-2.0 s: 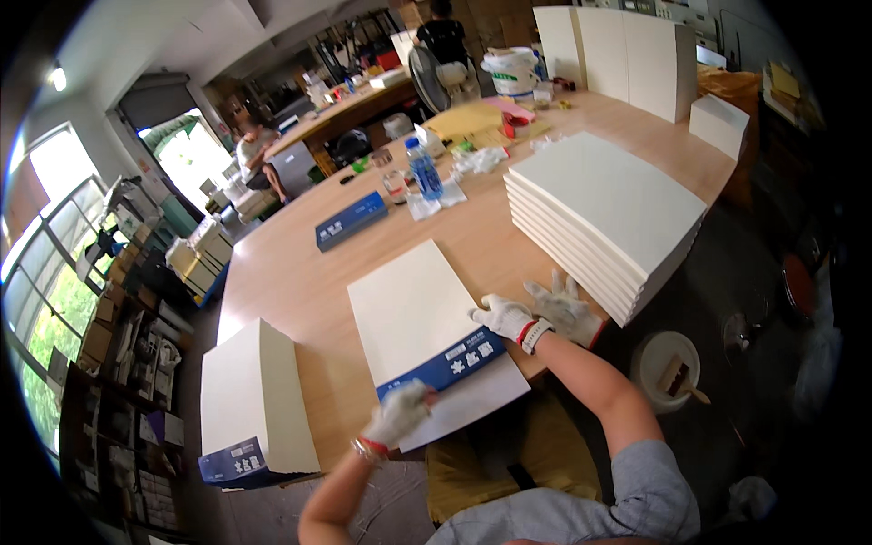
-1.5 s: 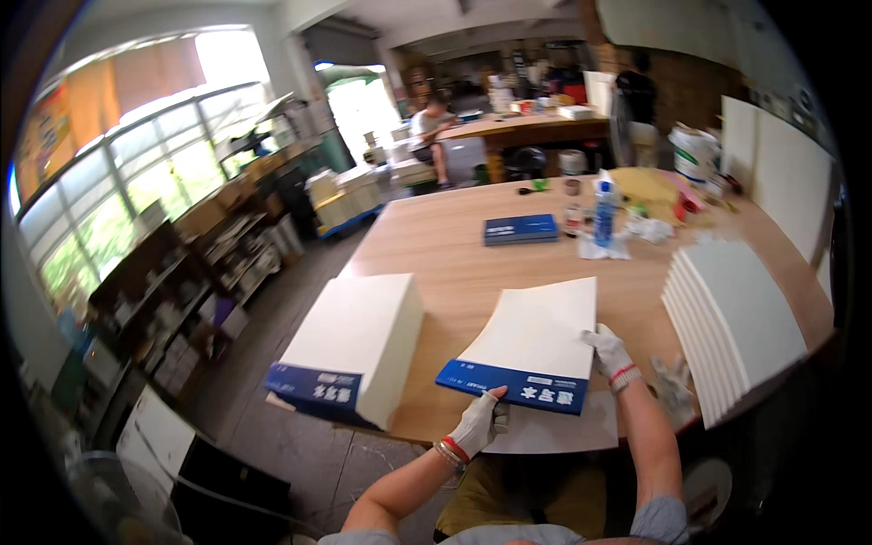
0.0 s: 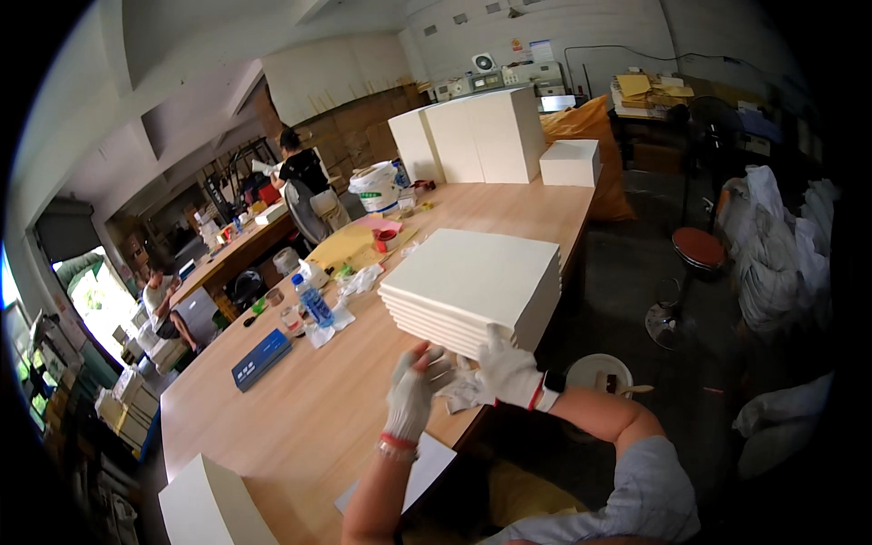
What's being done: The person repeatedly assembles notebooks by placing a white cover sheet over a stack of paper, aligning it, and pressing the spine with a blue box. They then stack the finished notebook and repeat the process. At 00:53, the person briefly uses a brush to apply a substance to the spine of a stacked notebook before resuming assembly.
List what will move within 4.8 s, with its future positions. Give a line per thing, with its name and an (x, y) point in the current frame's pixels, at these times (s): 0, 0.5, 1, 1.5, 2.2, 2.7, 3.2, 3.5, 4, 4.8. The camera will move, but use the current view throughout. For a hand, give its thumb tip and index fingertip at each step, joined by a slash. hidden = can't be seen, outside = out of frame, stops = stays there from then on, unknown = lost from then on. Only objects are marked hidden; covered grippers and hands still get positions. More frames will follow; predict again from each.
white notebook paper block: (474, 272) (481, 265) (429, 291) (352, 435) (352, 435) (346, 433) (342, 430) (339, 430) (346, 427) (333, 426)
white cover sheet with blue printed band: (406, 471) (406, 471) (406, 471) (406, 471) (406, 471) (406, 471) (408, 480) (377, 474) (388, 463) (385, 465)
spare white work glove with red cuff: (466, 388) (466, 388) (466, 388) (466, 388) (466, 388) (466, 388) (466, 388) (466, 388) (466, 388) (390, 477)
left hand: (419, 357)/(428, 344) (452, 279)/(476, 290) (373, 338)/(386, 329) (320, 478)/(319, 469) (373, 529)/(342, 512) (368, 526)/(334, 506) (371, 520)/(357, 495) (349, 495)/(341, 500) (355, 484)/(394, 442) (365, 483)/(400, 449)
right hand: (469, 379)/(483, 337) (489, 377)/(493, 363) (480, 364)/(463, 356) (395, 411)/(396, 408) (401, 415)/(405, 410) (395, 417)/(401, 411) (399, 432)/(407, 429) (400, 443)/(410, 431) (410, 409)/(410, 400) (389, 493)/(360, 487)

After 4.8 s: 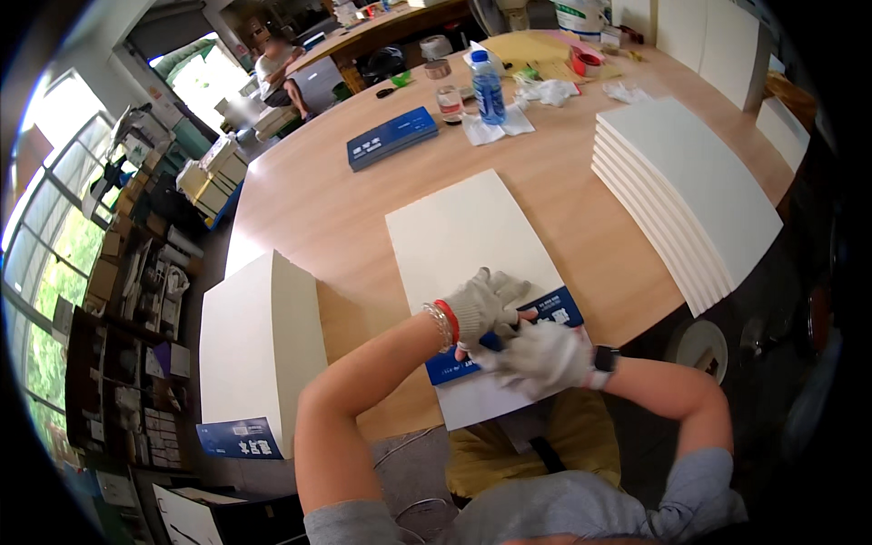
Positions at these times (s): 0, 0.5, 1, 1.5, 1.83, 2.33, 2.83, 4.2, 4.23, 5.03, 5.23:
white notebook paper block: (474, 266) (488, 267) (472, 280) (369, 314) (221, 371) (237, 361) (230, 365) stops
white notebook paper block: (695, 180) (695, 180) (695, 180) (695, 180) (695, 180) (695, 180) (695, 180) (695, 170) (696, 171) (671, 144) (624, 181)
white cover sheet with blue printed band: (504, 334) (506, 339) (485, 339) (371, 395) (233, 444) (238, 435) hidden hidden hidden hidden (231, 443)
spare white work glove with red cuff: (515, 365) (640, 271) (638, 281) stops
left hand: (471, 347)/(532, 324) (456, 348)/(526, 315) (457, 353)/(486, 369) (369, 396)/(366, 384) (227, 435)/(200, 445) (237, 431)/(221, 439) (565, 308)/(567, 282) (679, 216)/(685, 219) (683, 212)/(689, 215) (637, 167)/(643, 166) (548, 211)/(565, 216)
right hand: (497, 379)/(471, 360) (607, 270)/(610, 241) (525, 259)/(524, 269) (457, 253)/(446, 246) (267, 312)/(282, 302) (275, 312)/(289, 310) (633, 301)/(638, 269) (709, 303)/(719, 291) (708, 304)/(719, 292) (703, 326)/(682, 318) (707, 261)/(675, 256)

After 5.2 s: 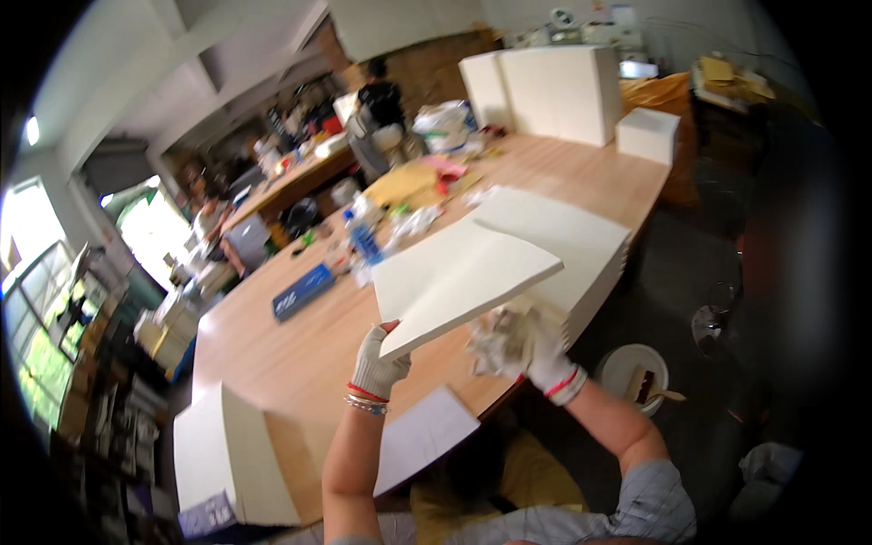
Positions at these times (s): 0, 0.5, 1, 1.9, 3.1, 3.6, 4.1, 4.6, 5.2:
white notebook paper block: (456, 279) (379, 384) (382, 385) (366, 382) (368, 381) (360, 380) (364, 377) (365, 380) (369, 388)
white cover sheet with blue printed band: (420, 436) (420, 436) (420, 436) (422, 446) (395, 424) (386, 433) (401, 425) (397, 426) (382, 432)
spare white work glove with red cuff: (493, 349) (493, 349) (493, 349) (493, 349) (493, 349) (424, 416) (401, 447) (483, 342) (491, 355)
left hand: (390, 324)/(406, 323) (339, 424)/(341, 422) (350, 457)/(333, 449) (395, 485)/(365, 440) (363, 440)/(359, 406) (367, 439)/(417, 406) (372, 437)/(422, 408) (366, 439)/(414, 407) (366, 443)/(374, 457)
right hand: (528, 310)/(499, 319) (424, 364)/(428, 359) (422, 367)/(429, 359) (424, 396)/(428, 391) (426, 395)/(434, 379) (430, 413)/(422, 408) (390, 470)/(377, 457) (471, 348)/(472, 331) (402, 358)/(404, 368)

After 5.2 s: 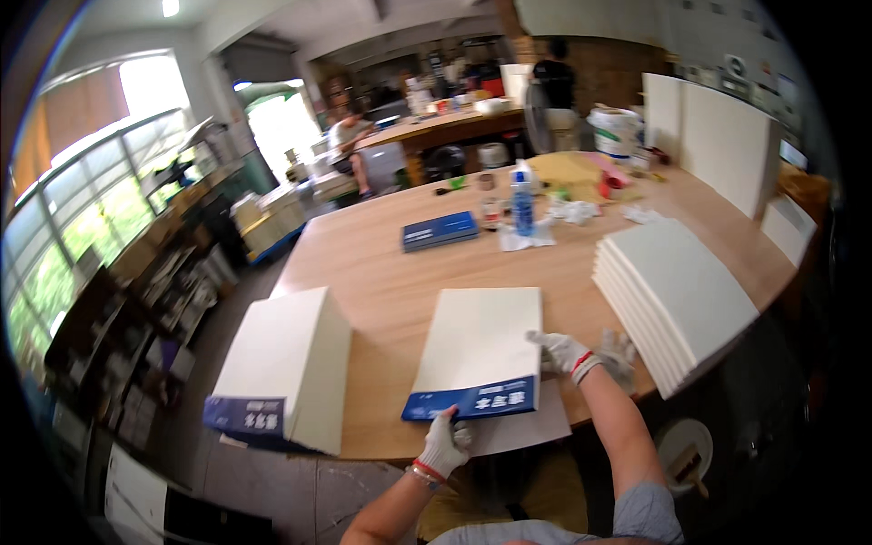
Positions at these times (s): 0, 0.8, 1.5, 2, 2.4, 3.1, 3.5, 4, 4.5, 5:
white notebook paper block: (480, 352) (263, 357) (275, 363) (273, 361) (273, 361) hidden hidden hidden hidden hidden
white cover sheet with blue printed band: (471, 399) (254, 412) (262, 426) (255, 421) hidden hidden hidden hidden hidden hidden
wooden-handled glue brush: (689, 470) (689, 470) (689, 470) (689, 470) (689, 470) (681, 466) (711, 493) (680, 459) (686, 469) (671, 501)
round white bucket lid: (683, 454) (683, 454) (683, 454) (683, 454) (683, 454) (683, 454) (673, 459) (681, 412) (647, 433) (651, 434)
left hand: (451, 404)/(453, 421) (229, 414)/(203, 420) (192, 424)/(207, 414) (205, 403)/(211, 396) (330, 347)/(312, 326) (637, 486)/(647, 477) (642, 484)/(644, 483) (654, 444)/(656, 436) (625, 464)/(625, 456) (634, 466)/(634, 457)
right hand: (527, 338)/(521, 348) (299, 342)/(319, 341) (343, 266)/(329, 274) (369, 270)/(359, 277) (627, 405)/(604, 403) (700, 471)/(695, 474) (711, 516)/(709, 512) (674, 460)/(678, 458) (704, 466)/(698, 468) (691, 489)/(686, 491)

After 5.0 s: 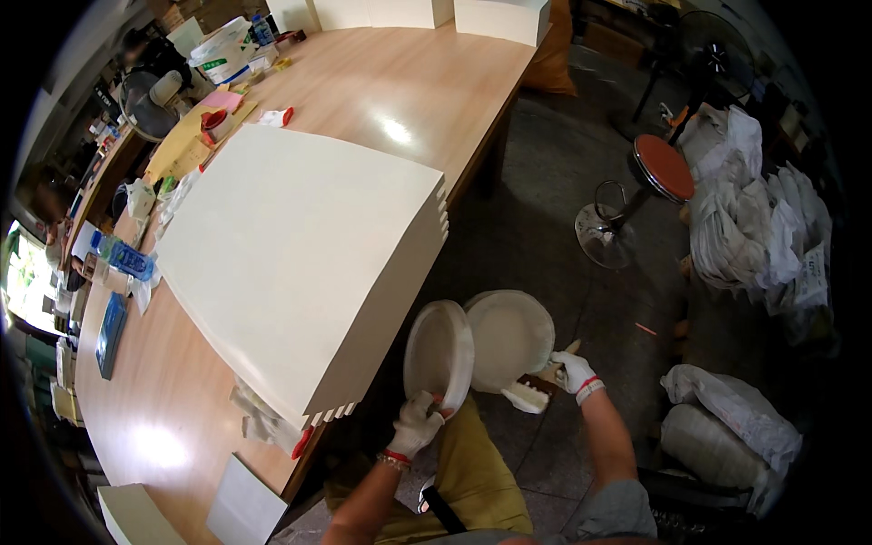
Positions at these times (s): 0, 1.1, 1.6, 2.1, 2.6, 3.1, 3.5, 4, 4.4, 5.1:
wooden-handled glue brush: (540, 386) (486, 293) (478, 439) (528, 416) (422, 470) (461, 452) (431, 502) (438, 477) (504, 346) (498, 387)
round white bucket lid: (439, 360) (509, 341) stops
left hand: (445, 411)/(438, 400) (389, 456)/(399, 443) (260, 283)/(268, 270) (273, 286)/(287, 251) (277, 285)/(291, 252) (272, 289)/(284, 254) (271, 287)/(286, 252) (265, 286)/(277, 251) (260, 288)/(273, 253) (259, 291)/(268, 259)
right hand: (556, 353)/(553, 357) (484, 300)/(487, 283) (450, 409)/(437, 398) (430, 414)/(420, 412) (397, 444)/(398, 434) (408, 408)/(401, 396) (383, 467)/(376, 467) (402, 458)/(397, 454) (445, 358)/(440, 352) (455, 373)/(449, 371)

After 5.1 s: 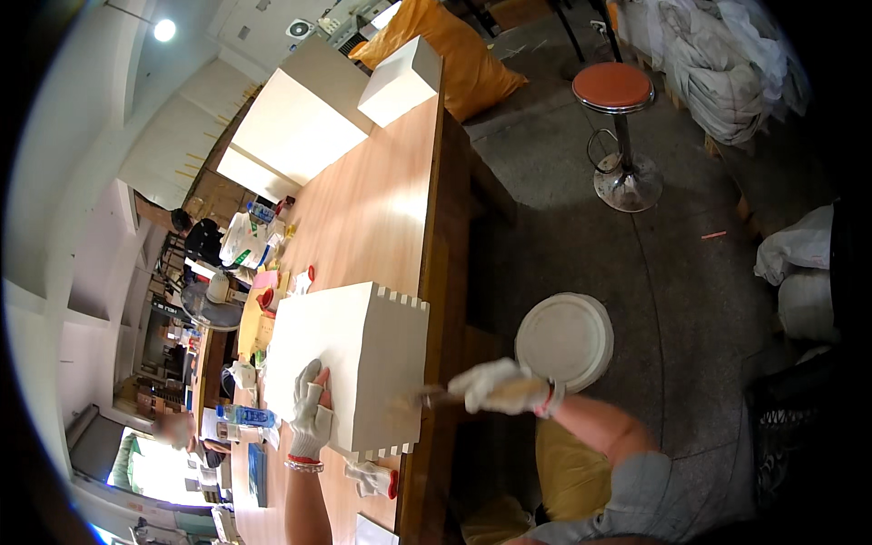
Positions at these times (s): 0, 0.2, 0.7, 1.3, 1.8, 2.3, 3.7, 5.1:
wooden-handled glue brush: (447, 398) (468, 259) (431, 316) (430, 313) (448, 258) (465, 312) (408, 422) (564, 334)
left hand: (324, 395)/(325, 375) (326, 391)/(326, 370) (324, 394)/(324, 373) (325, 393)/(324, 372) (325, 392)/(325, 371) (323, 393)/(323, 372) (333, 380)/(333, 362) (309, 434)/(334, 434)
right hand: (475, 397)/(471, 397) (475, 273)/(475, 270) (457, 293)/(458, 298) (462, 279)/(444, 282) (459, 273)/(462, 276) (476, 318)/(480, 315) (431, 461)/(430, 466) (572, 321)/(572, 317)

